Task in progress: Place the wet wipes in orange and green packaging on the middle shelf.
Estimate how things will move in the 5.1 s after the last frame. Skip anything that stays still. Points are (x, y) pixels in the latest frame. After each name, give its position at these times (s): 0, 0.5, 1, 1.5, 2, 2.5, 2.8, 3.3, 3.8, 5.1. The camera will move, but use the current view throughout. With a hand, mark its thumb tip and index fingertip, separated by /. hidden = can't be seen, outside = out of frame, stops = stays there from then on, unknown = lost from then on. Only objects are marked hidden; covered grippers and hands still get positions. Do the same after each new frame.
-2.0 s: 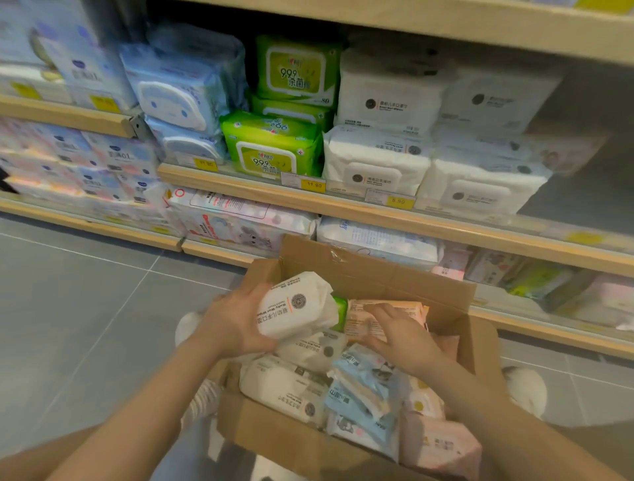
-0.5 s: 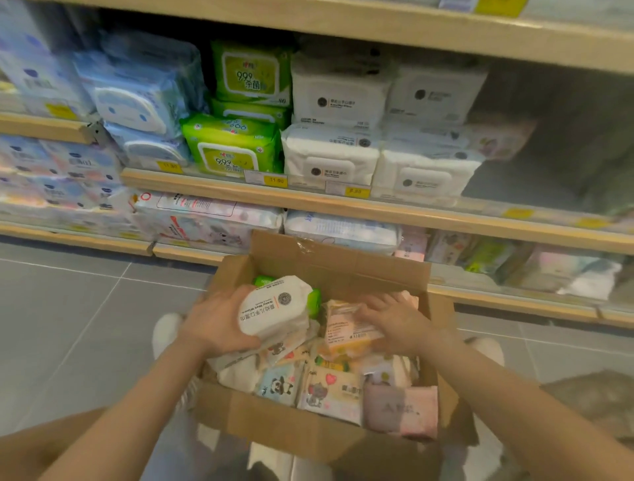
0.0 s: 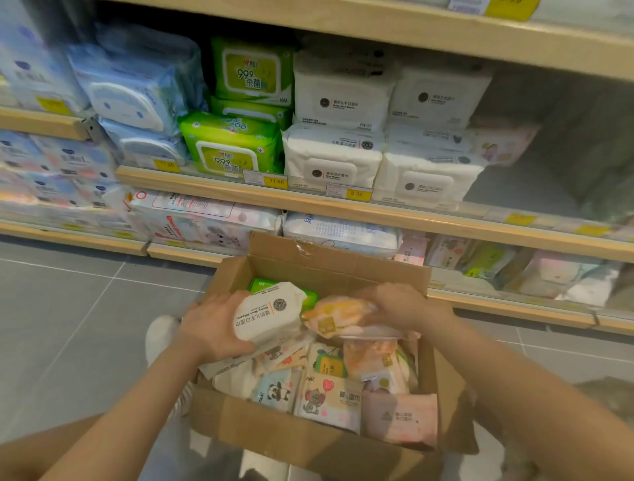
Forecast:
white baby wipes pack: (268, 315) (254, 318) (280, 294) (408, 208) (431, 191) (434, 187) (434, 188) (453, 203) (477, 184) (435, 115)
orange baby wipes pack: (347, 319) (353, 341) (370, 321) (517, 207) (509, 184) (515, 169) (513, 164) (522, 167) stops
left hand: (255, 346)/(252, 293) (241, 349)/(237, 296) (264, 324)/(265, 273) (390, 230)/(397, 175) (412, 209)/(428, 165) (413, 206)/(431, 162) (412, 206)/(431, 164) (445, 222)/(462, 179) (445, 180)/(408, 126) (383, 154)/(368, 142)
right hand: (355, 319)/(349, 291) (343, 316)/(334, 305) (374, 332)/(367, 286) (524, 228)/(537, 176) (500, 199)/(514, 153) (489, 178)/(498, 140) (482, 174)/(493, 137) (465, 222)/(513, 157) (485, 210)/(520, 171) (438, 139)/(447, 93)

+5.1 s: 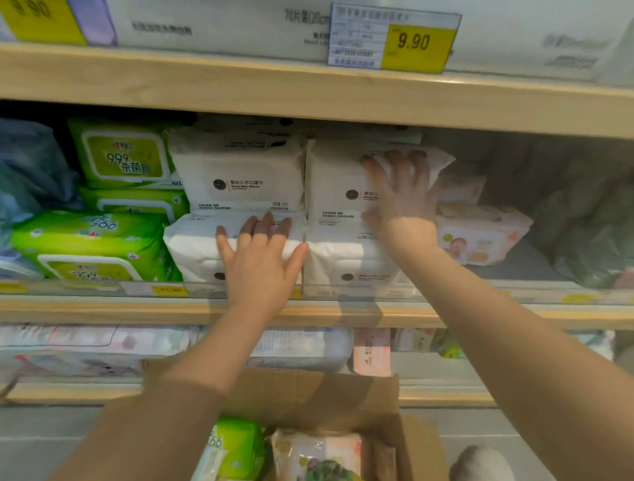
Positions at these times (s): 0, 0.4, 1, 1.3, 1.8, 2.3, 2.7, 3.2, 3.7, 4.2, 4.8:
green leaf-print wipes pack: (326, 478) (326, 478) (326, 478) (326, 478) (326, 478) (326, 478) (326, 478) (326, 478) (326, 478) (326, 478) outside
left hand: (303, 242)/(286, 225) (300, 240)/(283, 225) (379, 259)/(366, 235) (380, 258)/(367, 234) (312, 390)/(304, 345) outside outside outside outside outside/(190, 451) outside
right hand: (373, 212)/(371, 159) (366, 201)/(363, 151) (448, 240)/(446, 211) (447, 240)/(446, 210) (427, 316)/(428, 271) outside outside outside outside/(279, 461) outside outside/(271, 475)

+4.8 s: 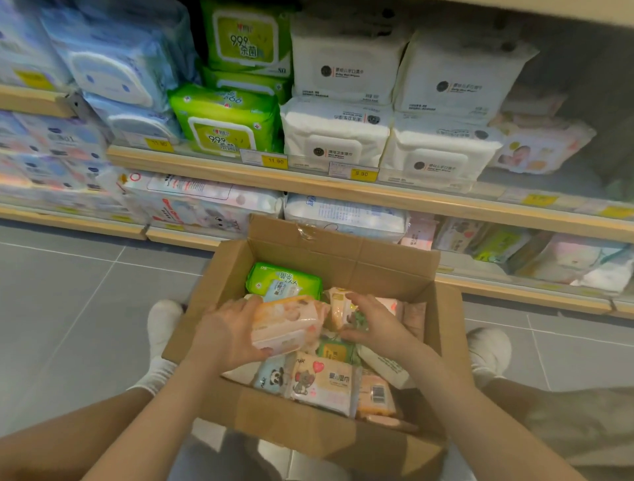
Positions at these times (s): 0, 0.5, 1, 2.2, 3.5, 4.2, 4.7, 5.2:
orange baby wipes pack: (285, 324) (292, 316) (305, 316) (287, 316) (461, 186) (502, 169) (500, 169) (549, 181)
green leaf-print wipes pack: (376, 349) (375, 344) (373, 353) (350, 335) (571, 199) (591, 172) (600, 172) outside
left hand: (273, 355)/(260, 305) (288, 342)/(267, 302) (302, 341)/(279, 307) (286, 344)/(259, 304) (453, 218)/(435, 156) (490, 191)/(488, 137) (489, 192)/(483, 139) (539, 203)/(532, 148)
right hand: (338, 333)/(343, 293) (378, 360)/(389, 311) (387, 372)/(384, 313) (359, 315)/(351, 306) (580, 226)/(602, 158) (593, 181)/(604, 139) (596, 183)/(614, 146) (598, 192)/(604, 123)

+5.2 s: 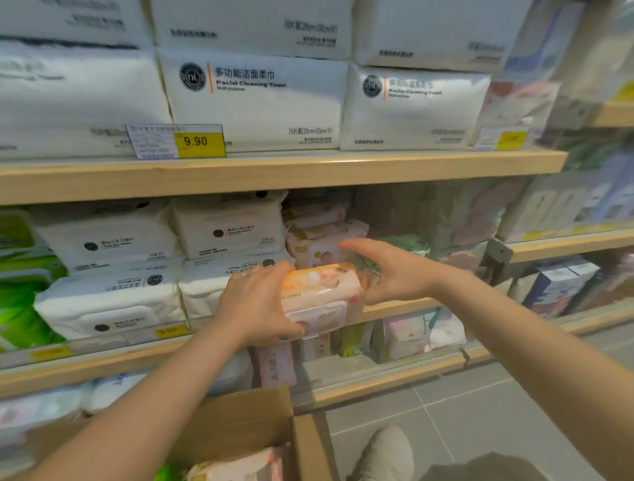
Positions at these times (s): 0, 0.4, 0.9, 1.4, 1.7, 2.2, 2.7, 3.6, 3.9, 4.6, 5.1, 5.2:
orange baby wipes pack: (319, 300) (324, 270) (330, 269) (329, 255) (327, 269) (337, 273) (333, 275) (335, 271) stops
green leaf-print wipes pack: (401, 248) (401, 248) (401, 248) (401, 248) (401, 248) (401, 248) (393, 258) (404, 259) stops
left hand: (312, 328)/(296, 274) (283, 216)/(282, 234) (292, 268)/(278, 270) (284, 274)/(279, 267) (282, 270)/(274, 263) (331, 254)/(320, 239) (359, 266)/(354, 241) (354, 264)/(318, 229) (360, 264)/(318, 235) (219, 393)/(208, 372) outside outside
right hand: (353, 301)/(338, 241) (358, 280)/(350, 233) (355, 276)/(353, 235) (324, 268)/(324, 236) (318, 280)/(315, 260) (345, 250)/(337, 227) (382, 274)/(370, 241) (357, 235)/(351, 225) (358, 227)/(352, 223) (304, 377)/(300, 356) outside outside

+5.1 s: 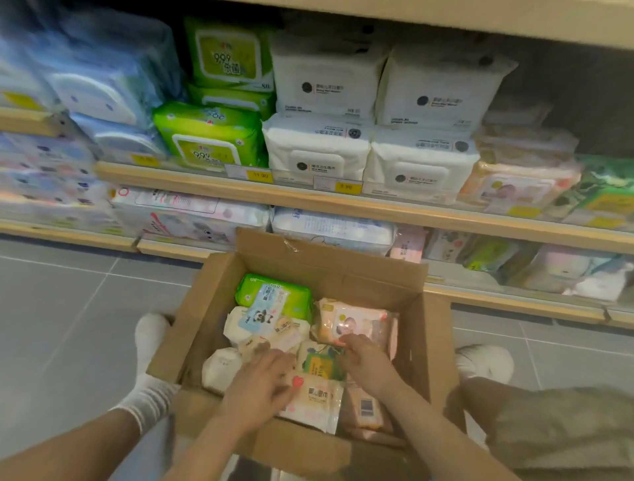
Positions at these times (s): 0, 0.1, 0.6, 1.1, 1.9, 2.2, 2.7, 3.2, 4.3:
green leaf-print wipes pack: (322, 362) (322, 362) (320, 363) (338, 340) (333, 299) (337, 311) (284, 312) (271, 307) (297, 247)
orange baby wipes pack: (354, 324) (354, 324) (354, 324) (354, 324) (354, 324) (354, 324) (350, 324) (351, 333) (390, 273)
left hand: (298, 387)/(295, 357) (304, 397)/(306, 363) (301, 400)/(301, 370) (314, 348)/(304, 308) (330, 305)/(308, 280) (324, 329)/(324, 233) (275, 339)/(267, 278) (266, 331)/(253, 287) (296, 276)/(291, 213)
right hand: (339, 354)/(339, 336) (328, 361)/(333, 342) (311, 377)/(330, 352) (336, 353)/(347, 317) (352, 332)/(360, 276) (351, 338)/(356, 270) (339, 326)/(344, 294) (343, 331)/(348, 304) (390, 295)/(398, 238)

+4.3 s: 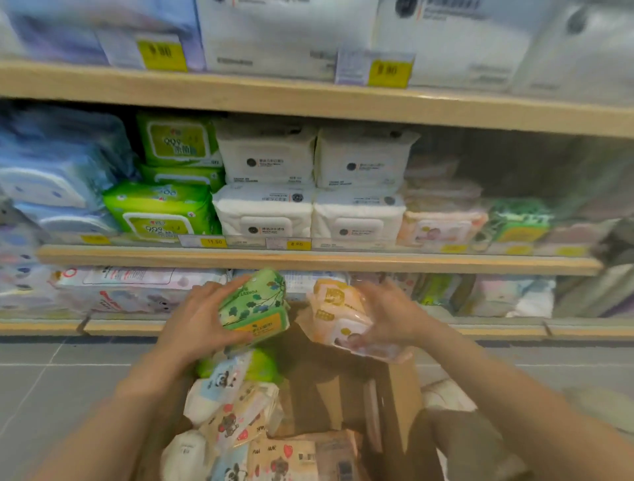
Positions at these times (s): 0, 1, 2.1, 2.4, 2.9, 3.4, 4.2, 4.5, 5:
green leaf-print wipes pack: (255, 306) (352, 205) (355, 208) (357, 207) (432, 248) (460, 283) (501, 190) (502, 193) (530, 191)
orange baby wipes pack: (349, 319) (465, 179) (456, 171) (461, 166) (455, 169) stops
left hand: (253, 338)/(246, 274) (375, 220)/(369, 162) (376, 216)/(372, 160) (381, 219)/(376, 164) (479, 236)/(443, 162) (507, 278)/(472, 247) (474, 230)/(470, 206) (471, 231)/(468, 209) (375, 271)/(377, 247)
right hand: (349, 342)/(350, 285) (443, 201)/(450, 199) (435, 193)/(443, 168) (428, 181)/(440, 194) (478, 243)/(490, 204) (507, 288)/(483, 228) (511, 198)/(527, 147) (515, 189)/(531, 155) (463, 215)/(475, 180)

